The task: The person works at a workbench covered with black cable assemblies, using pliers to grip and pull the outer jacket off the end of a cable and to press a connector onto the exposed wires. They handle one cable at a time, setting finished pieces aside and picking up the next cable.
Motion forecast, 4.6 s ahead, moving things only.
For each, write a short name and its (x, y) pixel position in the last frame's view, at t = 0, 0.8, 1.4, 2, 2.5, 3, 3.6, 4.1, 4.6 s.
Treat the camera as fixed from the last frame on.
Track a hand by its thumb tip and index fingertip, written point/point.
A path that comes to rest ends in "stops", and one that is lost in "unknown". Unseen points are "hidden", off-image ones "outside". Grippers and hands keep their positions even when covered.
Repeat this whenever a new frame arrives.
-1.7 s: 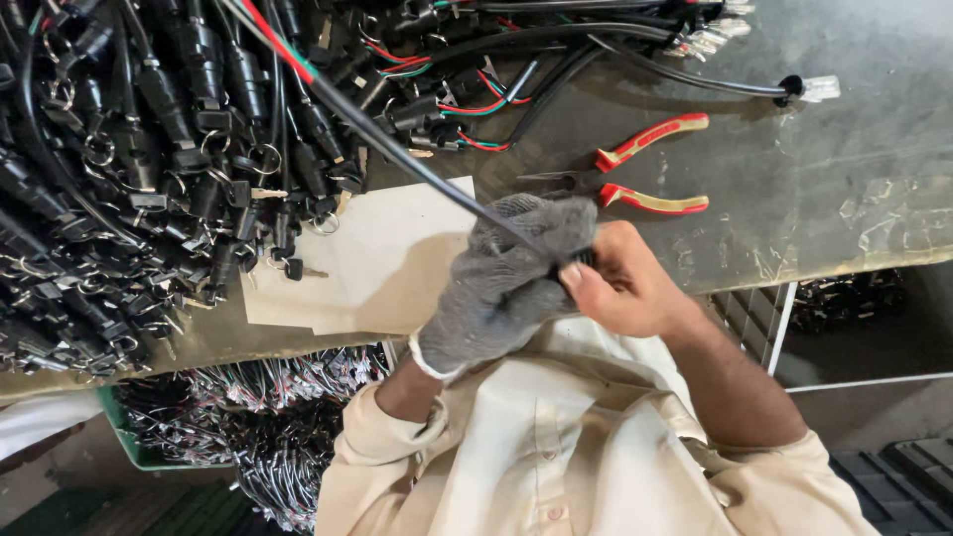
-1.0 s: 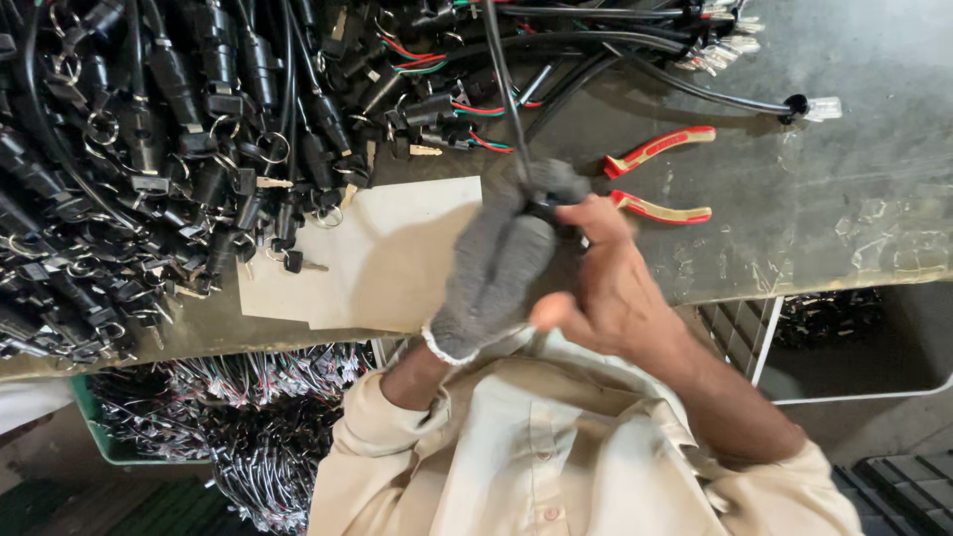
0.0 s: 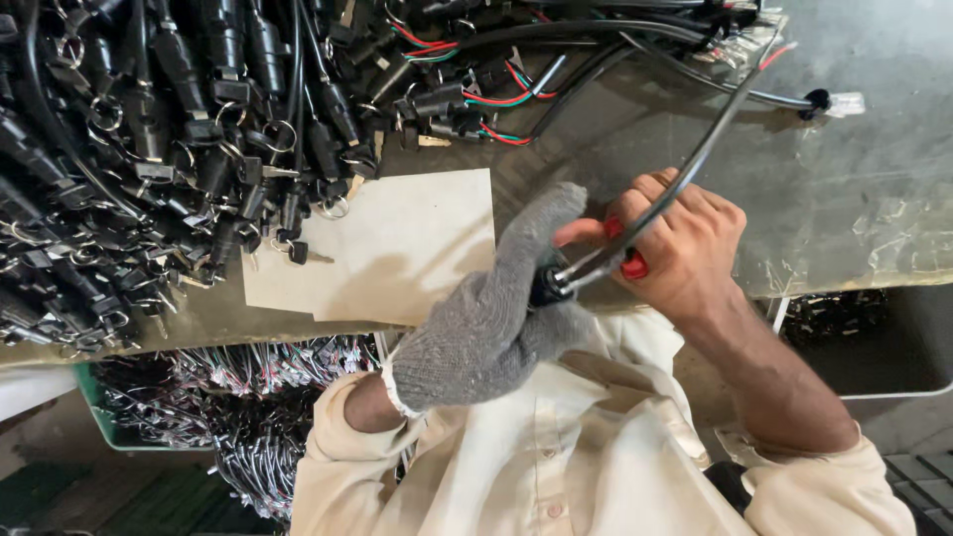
red and yellow needle-nose pliers: (622, 250) (614, 268) (618, 276) (608, 192) (620, 174) stops
black key switch with cable: (633, 234) (638, 189) (648, 257) (411, 179) hidden hidden hidden hidden hidden
black key switch with cable: hidden hidden hidden hidden hidden (648, 190) (595, 320) (554, 248) (673, 282)
left hand: (574, 328)/(555, 206) (547, 273)/(553, 225) (578, 338)/(585, 240) (445, 211)/(377, 136) (446, 141)/(393, 52) (615, 313)/(610, 237) (567, 339)/(573, 246) (570, 275)/(589, 247) (621, 303)/(628, 283)
right hand: (567, 223)/(627, 218) (600, 274)/(623, 250) (553, 256)/(594, 240) (573, 230)/(607, 165) outside (672, 175)/(647, 161) (588, 340)/(567, 304) (631, 340)/(616, 315) outside/(931, 225)

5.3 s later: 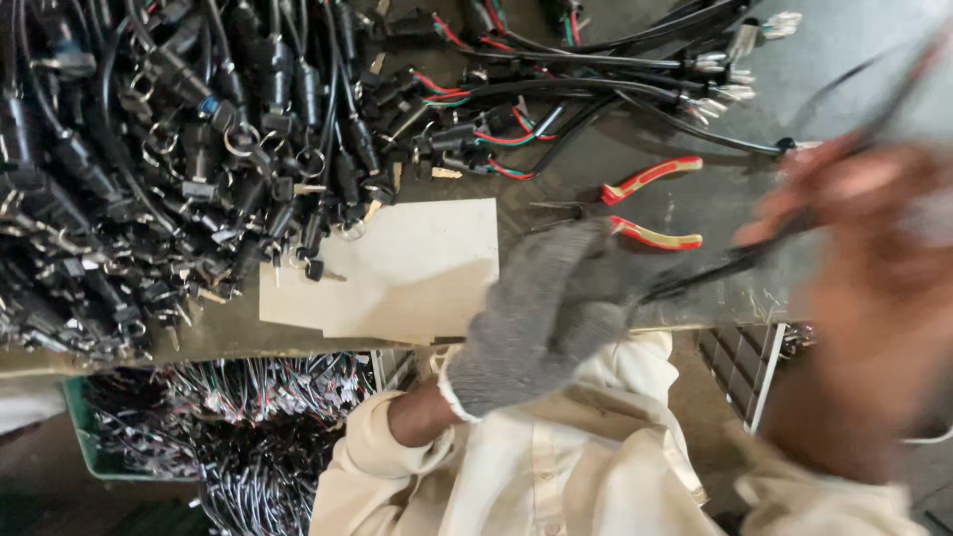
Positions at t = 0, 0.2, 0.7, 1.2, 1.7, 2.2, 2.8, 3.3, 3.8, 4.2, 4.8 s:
black key switch with cable: hidden hidden hidden (654, 202) (534, 339) (498, 271) (715, 370) (568, 240) (466, 269) (472, 278) (517, 198)
left hand: (608, 311)/(594, 245) (535, 286)/(520, 245) (561, 284)/(555, 248) (593, 318)/(589, 272) (612, 341)/(601, 276) (493, 271)/(514, 267) (714, 408)/(685, 329) (550, 276)/(579, 266) (555, 289)/(539, 255) (572, 293)/(557, 257) (588, 290)/(587, 235)
right hand: (788, 241)/(748, 223) (872, 477)/(815, 433) (586, 55)/(584, 47) (764, 135)/(784, 114) (569, 345)/(537, 327) (539, 298)/(547, 275) outside/(882, 402) (669, 226)/(621, 164) (585, 277)/(588, 230) (594, 278)/(592, 238) (592, 279)/(567, 267)

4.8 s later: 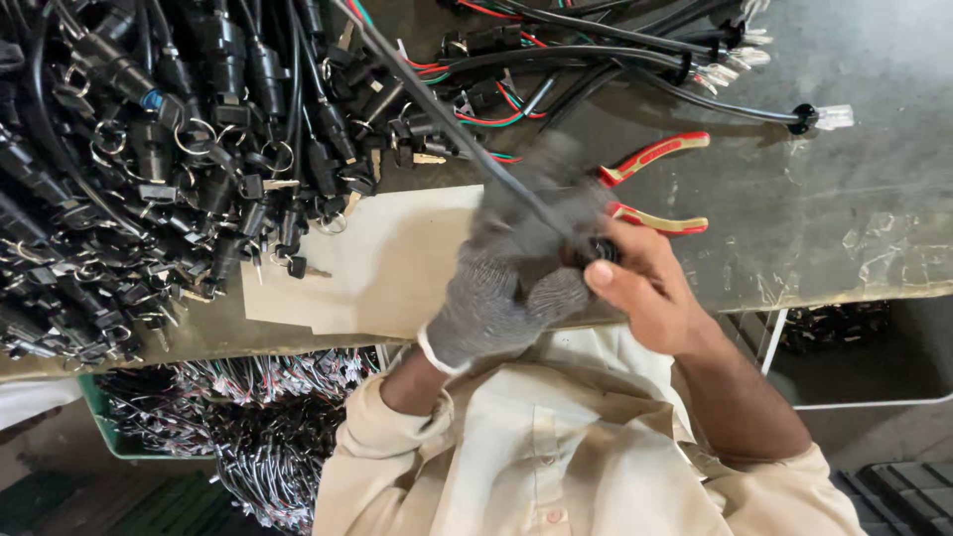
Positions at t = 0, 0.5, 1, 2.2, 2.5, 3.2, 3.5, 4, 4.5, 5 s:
red and yellow needle-nose pliers: (614, 192) (614, 192) (614, 192) (598, 266) (606, 276) (602, 280) (592, 268) (588, 186) stops
black key switch with cable: (506, 182) (470, 283) (482, 157) (606, 203) (628, 204) (625, 262) (606, 262) hidden hidden hidden
black key switch with cable: (536, 54) (536, 54) (536, 54) (536, 54) (536, 54) (536, 54) (536, 54) (536, 54) (626, 134) (481, 391)
left hand: (584, 281)/(582, 222) (578, 328)/(587, 296) (519, 227)/(527, 185) (570, 310)/(538, 219) (554, 293)/(532, 232) (549, 335)/(563, 247) (545, 316)/(538, 243) (255, 165)/(61, 83) (540, 271)/(525, 209) (560, 287)/(591, 259)
right hand: (589, 265)/(563, 251) (584, 321)/(537, 286) (553, 276)/(592, 185) (580, 273)/(586, 230) (582, 280)/(602, 246) (568, 265)/(584, 241) (553, 268)/(575, 237) (556, 130)/(562, 69) (748, 96)/(728, 71) (524, 405)/(499, 379)

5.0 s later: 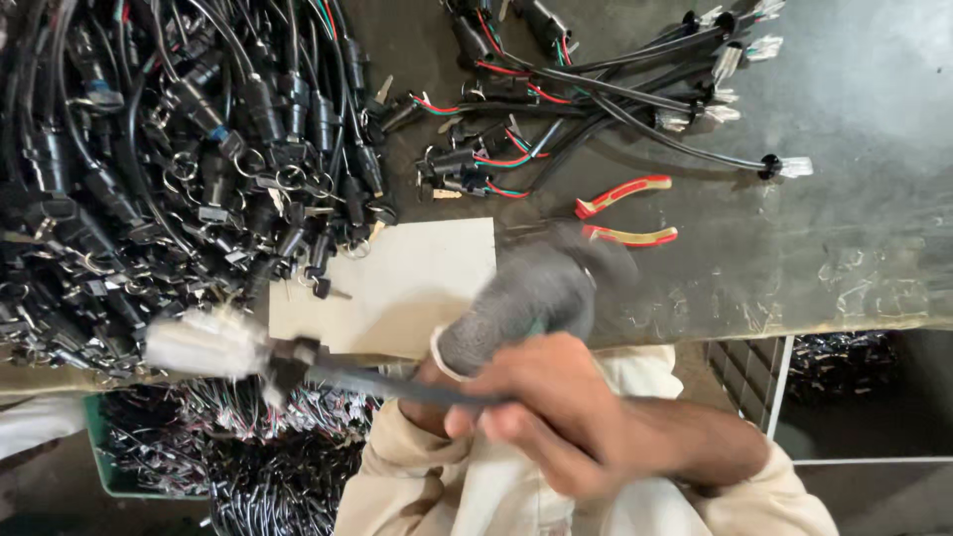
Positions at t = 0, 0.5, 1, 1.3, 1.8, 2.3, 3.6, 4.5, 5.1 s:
red and yellow needle-nose pliers: (591, 220) (591, 220) (591, 220) (591, 220) (591, 220) (591, 220) (591, 220) (686, 249) (598, 281)
black key switch with cable: (491, 399) (503, 277) (666, 355) (593, 330) (491, 300) (468, 282) (467, 295) (614, 216) (610, 242)
left hand: (564, 307)/(592, 285) (515, 303)/(546, 287) (669, 404)/(667, 344) (565, 341)/(602, 342) (576, 303)/(560, 264) (581, 306)/(557, 276) (574, 357)/(584, 333) (551, 308)/(573, 266) (561, 364)/(553, 273)
right hand: (531, 404)/(509, 382) (558, 314)/(591, 260) outside/(805, 384) (865, 267)/(700, 178) (582, 301)/(595, 254) (591, 298)/(589, 260) (586, 355)/(550, 315) (633, 272)/(625, 250) (560, 291)/(592, 264)

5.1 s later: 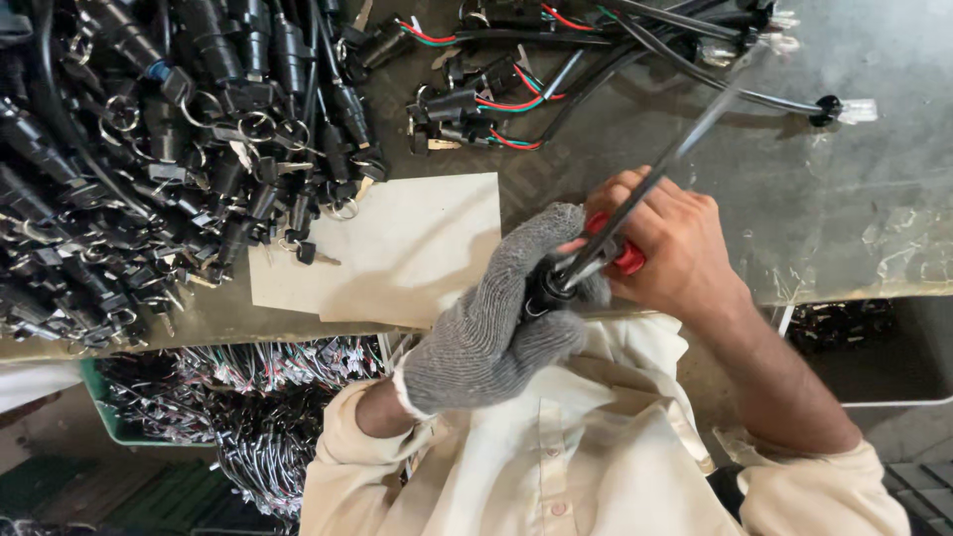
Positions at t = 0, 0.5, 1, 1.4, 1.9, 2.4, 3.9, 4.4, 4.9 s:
red and yellow needle-nose pliers: (614, 244) (615, 266) (597, 265) (613, 260) (602, 210) (624, 183) stops
black key switch with cable: (633, 201) (634, 194) (624, 178) (644, 261) (413, 203) hidden hidden hidden hidden
black key switch with cable: hidden hidden hidden hidden hidden hidden (500, 252) (740, 336) (485, 194)
left hand: (571, 336)/(564, 237) (569, 297)/(536, 223) (556, 279)/(542, 212) (569, 324)/(582, 227) (452, 206)/(397, 126) (469, 180)/(422, 93) (558, 322)/(588, 279) (687, 369)/(687, 353) (549, 234)/(549, 203)
right hand: (566, 250)/(603, 221) (574, 254)/(614, 234) (569, 283)/(591, 242) (552, 250)/(596, 230) (558, 242)/(607, 178) outside (631, 260)/(628, 224) outside/(952, 364) (578, 260)/(571, 211)

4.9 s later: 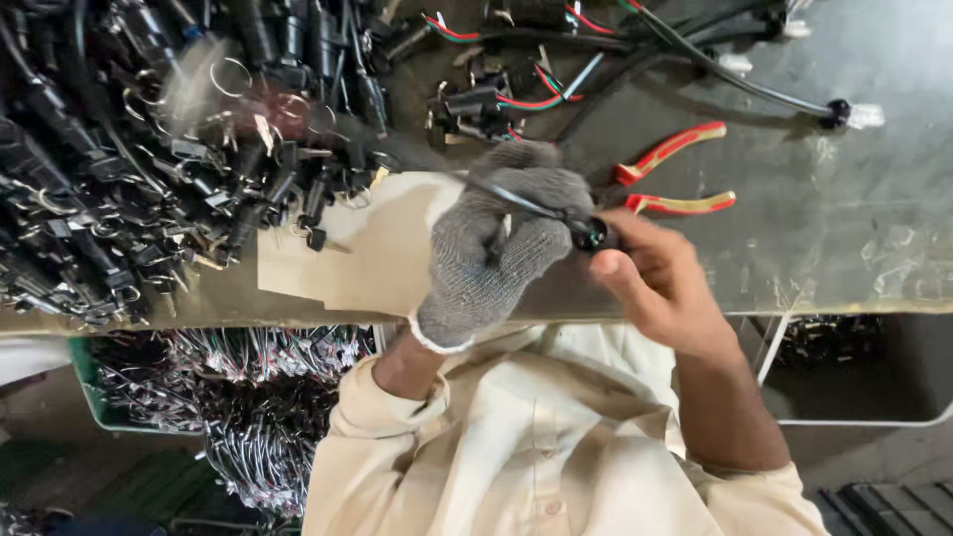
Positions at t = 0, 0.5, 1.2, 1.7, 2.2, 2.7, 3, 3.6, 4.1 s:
red and yellow needle-nose pliers: (633, 188) (633, 188) (633, 188) (633, 188) (633, 188) (655, 248) (633, 252) (623, 272) (612, 285)
black key switch with cable: (499, 192) (478, 247) (486, 255) (474, 266) (518, 130) (664, 219) (656, 217) (649, 191) (648, 192)
left hand: (561, 233)/(562, 203) (590, 278)/(577, 239) (599, 286)/(622, 226) (596, 310)/(601, 284) (531, 225)/(543, 180) (571, 301)/(590, 235) (588, 328)/(598, 234) (571, 295)/(555, 225) (558, 293)/(559, 220)
right hand: (586, 262)/(580, 214) (597, 268)/(602, 221) (606, 275)/(577, 263) (590, 313)/(551, 263) (591, 267)/(638, 179) (619, 261)/(627, 224) (582, 241)/(639, 230) (591, 278)/(622, 248) (583, 292)/(605, 255)

